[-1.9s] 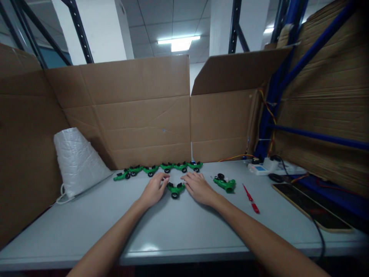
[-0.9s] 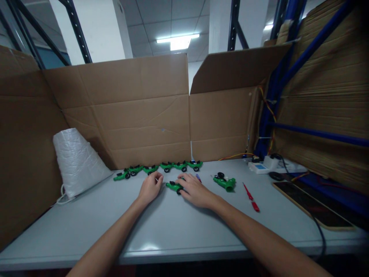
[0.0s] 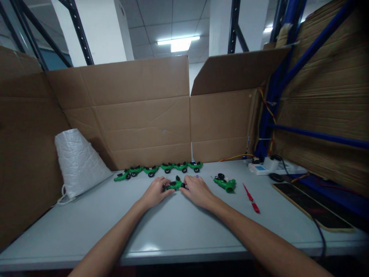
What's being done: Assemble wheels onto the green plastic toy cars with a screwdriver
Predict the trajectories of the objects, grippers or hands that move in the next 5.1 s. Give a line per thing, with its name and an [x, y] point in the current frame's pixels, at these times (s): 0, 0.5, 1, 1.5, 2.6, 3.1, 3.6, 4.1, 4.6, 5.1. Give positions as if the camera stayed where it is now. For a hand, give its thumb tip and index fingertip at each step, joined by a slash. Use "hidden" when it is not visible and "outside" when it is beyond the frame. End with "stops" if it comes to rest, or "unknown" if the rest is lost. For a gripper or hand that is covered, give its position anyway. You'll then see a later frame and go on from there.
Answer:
right hand: [181, 188]/[185, 186] [179, 187]/[184, 186] [179, 189]/[183, 188] [180, 186]/[184, 188] [178, 191]/[176, 185] [178, 190]/[178, 187] [177, 192]/[176, 187] [177, 189]/[181, 193] [178, 181]/[182, 192] [177, 185]/[181, 191]

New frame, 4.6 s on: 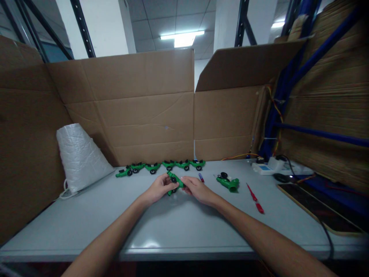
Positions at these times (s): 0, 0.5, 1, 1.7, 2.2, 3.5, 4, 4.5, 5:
right hand: [180, 178]/[184, 189] [179, 183]/[183, 189] [179, 188]/[179, 184] [180, 186]/[184, 188] [181, 190]/[183, 189] [179, 185]/[183, 188] [179, 188]/[187, 192] [179, 188]/[183, 187] [179, 188]/[181, 182]

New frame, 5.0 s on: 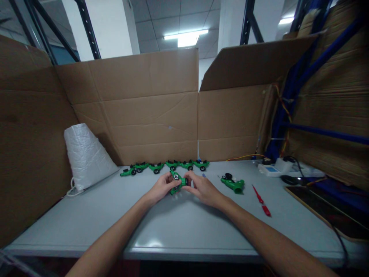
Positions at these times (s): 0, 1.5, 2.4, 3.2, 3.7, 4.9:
right hand: [183, 188]/[185, 182] [182, 189]/[183, 183] [185, 184]/[185, 183] [183, 180]/[188, 188] [183, 184]/[184, 183] [183, 180]/[187, 189]

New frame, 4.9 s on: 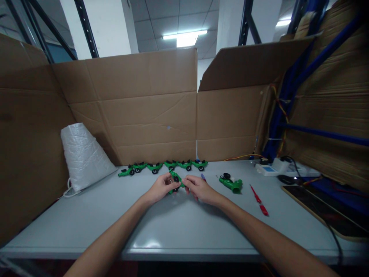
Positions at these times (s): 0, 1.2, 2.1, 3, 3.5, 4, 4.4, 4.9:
right hand: [182, 180]/[186, 189] [181, 185]/[183, 184] [182, 182]/[181, 181] [181, 185]/[182, 182] [181, 184]/[182, 182] [182, 186]/[181, 180] [182, 185]/[183, 186] [183, 183]/[187, 190]

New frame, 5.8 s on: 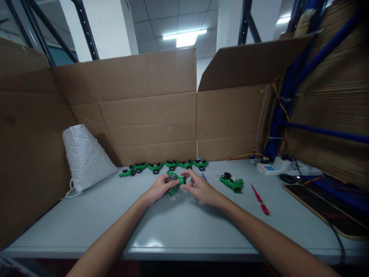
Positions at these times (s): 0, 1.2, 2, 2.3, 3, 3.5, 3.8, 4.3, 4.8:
right hand: [182, 186]/[181, 177] [182, 187]/[182, 182] [182, 185]/[184, 187] [181, 190]/[181, 181] [182, 183]/[186, 190] [182, 183]/[188, 190] [182, 186]/[183, 185] [182, 186]/[183, 181] [184, 187]/[186, 187]

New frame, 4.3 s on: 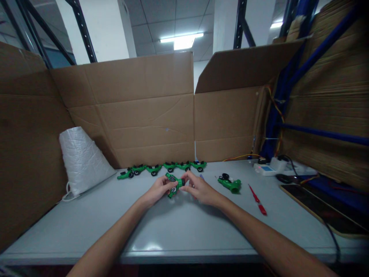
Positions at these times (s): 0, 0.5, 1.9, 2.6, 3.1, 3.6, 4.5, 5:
left hand: [179, 182]/[175, 186] [181, 187]/[175, 191] [182, 186]/[181, 183] [181, 183]/[179, 183] [180, 187]/[180, 187] [181, 191]/[181, 188] [182, 189]/[179, 185] [179, 184]/[175, 178]
right hand: [182, 188]/[182, 182] [183, 188]/[185, 188] [183, 178]/[187, 188] [182, 189]/[181, 179] [182, 194]/[181, 189] [181, 194]/[182, 198] [180, 188]/[185, 197] [180, 190]/[184, 192]

